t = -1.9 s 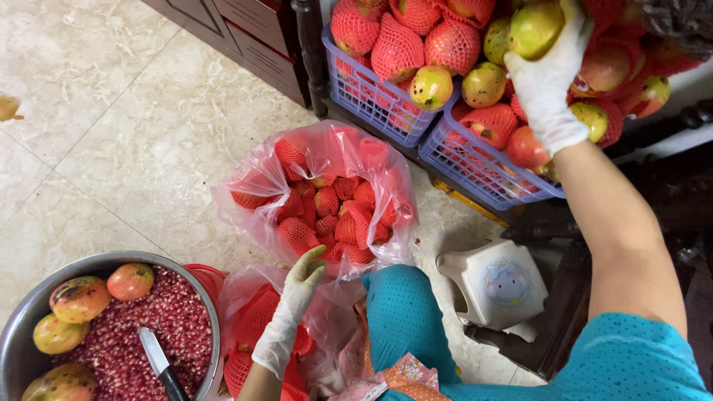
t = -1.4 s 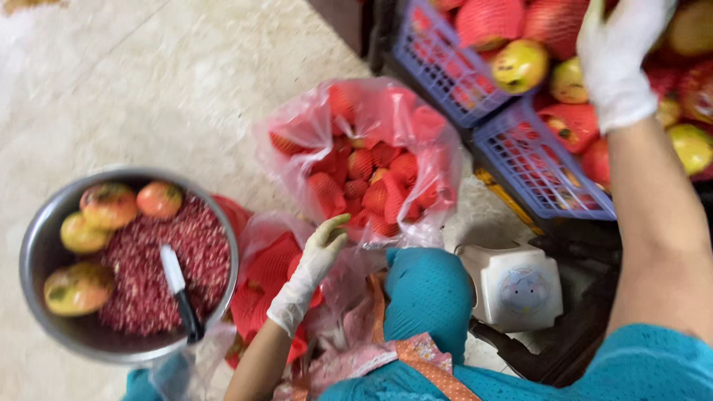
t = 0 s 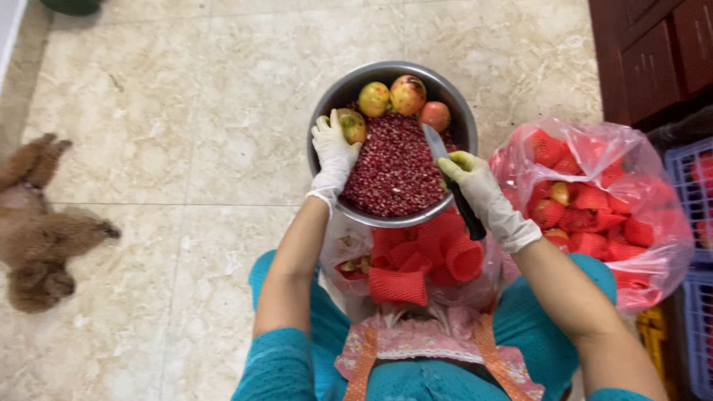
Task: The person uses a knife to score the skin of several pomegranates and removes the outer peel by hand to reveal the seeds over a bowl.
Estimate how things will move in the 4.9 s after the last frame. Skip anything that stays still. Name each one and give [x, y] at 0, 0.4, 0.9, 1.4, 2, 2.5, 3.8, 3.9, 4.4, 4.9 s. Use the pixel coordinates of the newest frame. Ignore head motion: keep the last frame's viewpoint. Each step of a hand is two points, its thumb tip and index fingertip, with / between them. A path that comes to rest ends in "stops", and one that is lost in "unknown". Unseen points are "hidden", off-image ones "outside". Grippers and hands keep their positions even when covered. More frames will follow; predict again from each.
black-handled knife: [452, 182] [450, 195] [451, 204] [475, 238] [410, 188] [468, 219] [459, 214] [439, 199] [438, 223] [434, 227]
large yellow-orange pomegranate: [349, 126] [345, 115] [361, 139] [386, 173] [381, 174] [393, 168] [390, 175] [392, 178] [383, 173] [383, 172]
left hand: [362, 145]/[333, 109] [360, 141]/[324, 92] [337, 133]/[348, 120] [391, 186]/[372, 148] [383, 178]/[368, 149] [398, 178]/[378, 146] [380, 165]/[382, 155] [384, 167]/[382, 156] [376, 163]/[372, 157] [384, 167]/[367, 158]
right hand: [440, 160]/[439, 161] [431, 170]/[436, 156] [429, 169]/[418, 136] [418, 194]/[412, 158] [418, 195]/[407, 158] [430, 190]/[419, 157] [425, 194]/[416, 160] [422, 195]/[414, 159] [407, 171]/[399, 155] [411, 162]/[401, 155]

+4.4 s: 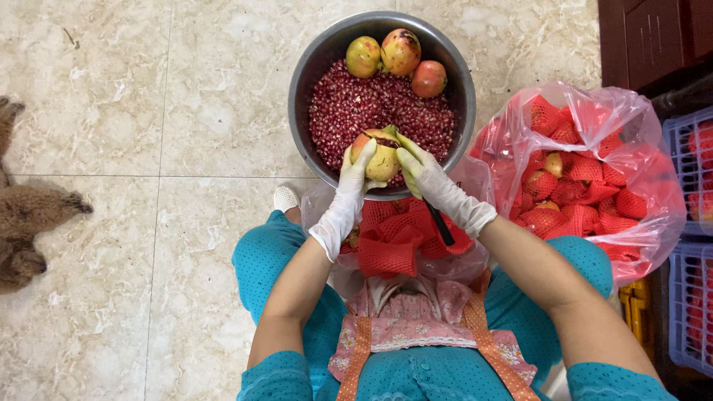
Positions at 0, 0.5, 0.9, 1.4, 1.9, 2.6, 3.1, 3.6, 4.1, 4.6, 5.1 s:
black-handled knife: [430, 208] [425, 212] [434, 178] [446, 206] [445, 214] [446, 206] [445, 221] [425, 196] [399, 163] [419, 132] [412, 142]
large yellow-orange pomegranate: [377, 155] [377, 154] [375, 146] [321, 108] stops
pomegranate crown piece: hidden hidden [404, 110] [406, 114] [389, 133] [403, 118] [388, 131] [372, 132] [373, 133] [380, 132] [367, 130]
left hand: [370, 144]/[366, 139] [378, 148]/[362, 139] [389, 156]/[361, 125] [379, 123]/[353, 99] [375, 118]/[388, 118] [380, 113]/[379, 104] [369, 117]/[390, 116] [352, 118]/[381, 114] [364, 119]/[386, 115] [367, 120]/[388, 115] [363, 121]/[382, 116]
right hand: [401, 153]/[394, 137] [406, 144]/[395, 137] [427, 120]/[420, 143] [418, 132]/[415, 120] [398, 151]/[392, 131] [414, 134]/[410, 116] [392, 156]/[384, 139] [416, 154]/[413, 128] [415, 220]/[396, 161] [421, 172]/[420, 151] [417, 171]/[411, 162]

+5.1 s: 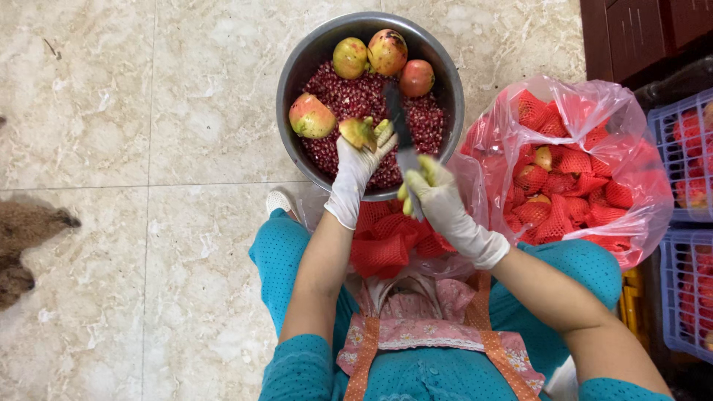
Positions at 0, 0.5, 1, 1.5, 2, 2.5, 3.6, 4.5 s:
black-handled knife: [403, 145] [420, 92] [402, 99] [387, 171] [393, 161] [399, 114] [422, 179] [423, 180]
large yellow-orange pomegranate: [312, 116] [312, 116] [312, 116] [312, 116] [312, 116] [312, 116] [311, 105] [358, 127]
pomegranate crown piece: [358, 134] [399, 122] [392, 132] [373, 127] [364, 128] [372, 122] [375, 229] hidden
left hand: [353, 125]/[372, 119] [385, 123]/[381, 123] [377, 123]/[385, 116] [344, 120]/[378, 108] [352, 119]/[371, 106] [362, 119]/[372, 115] [334, 99]/[284, 89] [346, 123]/[345, 104]
right hand: [410, 174]/[404, 165] [405, 128]/[414, 112] [398, 133]/[400, 123] [401, 185]/[400, 193] [402, 184]/[397, 190] [403, 150]/[403, 132] [427, 204]/[415, 172] [408, 167]/[394, 135]

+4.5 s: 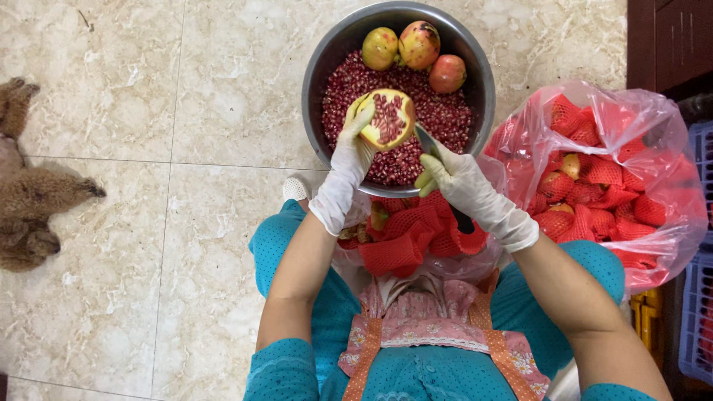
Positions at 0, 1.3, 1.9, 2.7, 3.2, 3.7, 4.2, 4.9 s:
black-handled knife: [443, 178] hidden [436, 194] [444, 202] [448, 207] [445, 207] [418, 144] [450, 193]
large yellow-orange pomegranate: [383, 119] [386, 118] [389, 108] [389, 121] [392, 107] [404, 114] [394, 119] [396, 113]
left hand: [369, 114]/[369, 94] [364, 104]/[385, 110] [385, 112]/[368, 95] [371, 109]/[390, 113] [388, 114]/[374, 96] [405, 118]/[381, 95] [374, 111]/[396, 118] [390, 110]/[379, 94]
right hand: [429, 164]/[418, 130] [426, 155]/[430, 120] [414, 149]/[406, 131] [414, 162]/[415, 130] [412, 154]/[409, 135] [419, 146]/[408, 141] [420, 157]/[423, 114] [424, 148]/[417, 126]

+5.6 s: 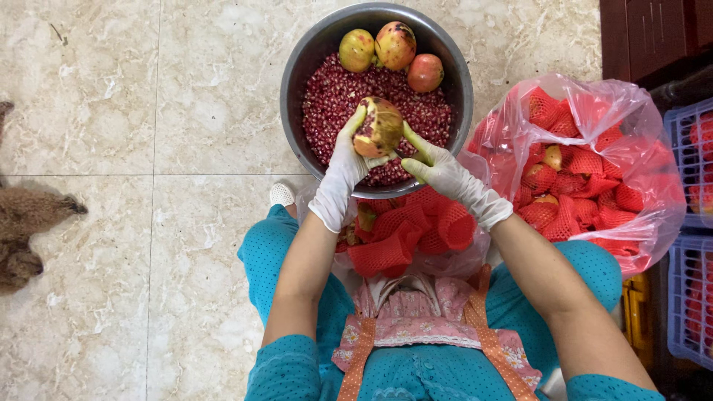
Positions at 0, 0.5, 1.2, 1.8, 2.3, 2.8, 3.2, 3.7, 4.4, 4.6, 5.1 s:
black-handled knife: [401, 157] [438, 208] [396, 157] [408, 191] [421, 188] [430, 165] [431, 165] [446, 119] [428, 138] [396, 159] [435, 130]
large yellow-orange pomegranate: [378, 127] [380, 116] [377, 128] [391, 130] [388, 133] [391, 135] [375, 109] [363, 109] [386, 116] [388, 117] [382, 115]
left hand: [358, 106]/[384, 115] [371, 111]/[355, 102] [358, 109]/[383, 120] [387, 119]/[370, 112] [369, 110]/[374, 116] [366, 111]/[378, 121] [363, 101]/[349, 92] [375, 132]/[337, 101] [375, 114]/[383, 115] [368, 116]/[389, 113] [367, 114]/[387, 109]
right hand: [405, 163]/[405, 121] [400, 163]/[395, 139] [402, 162]/[405, 120] [398, 115]/[394, 112] [386, 122]/[395, 121] [406, 111]/[394, 111] [413, 103]/[407, 113] [454, 104]/[442, 100] [423, 177]/[435, 128] [412, 177]/[409, 143] [415, 179]/[413, 172]

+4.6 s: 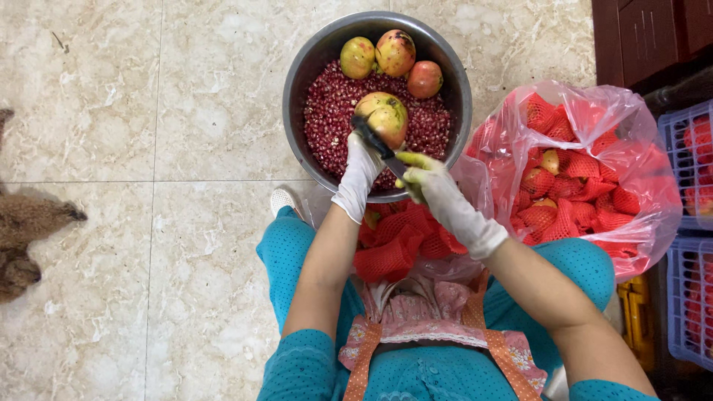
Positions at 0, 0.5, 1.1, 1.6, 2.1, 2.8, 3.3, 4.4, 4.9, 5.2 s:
black-handled knife: [389, 158] [425, 128] [435, 140] [408, 127] [399, 143] [429, 121] [405, 129] [395, 136] [413, 143] [398, 147]
right hand: [406, 175]/[401, 142] [408, 177]/[406, 170] [405, 170]/[401, 168] [410, 171]/[407, 167] [411, 168]/[406, 169] [410, 160]/[405, 165] [412, 156]/[404, 162] [410, 160]/[403, 169] [405, 174]/[401, 182] [401, 178]/[397, 186]

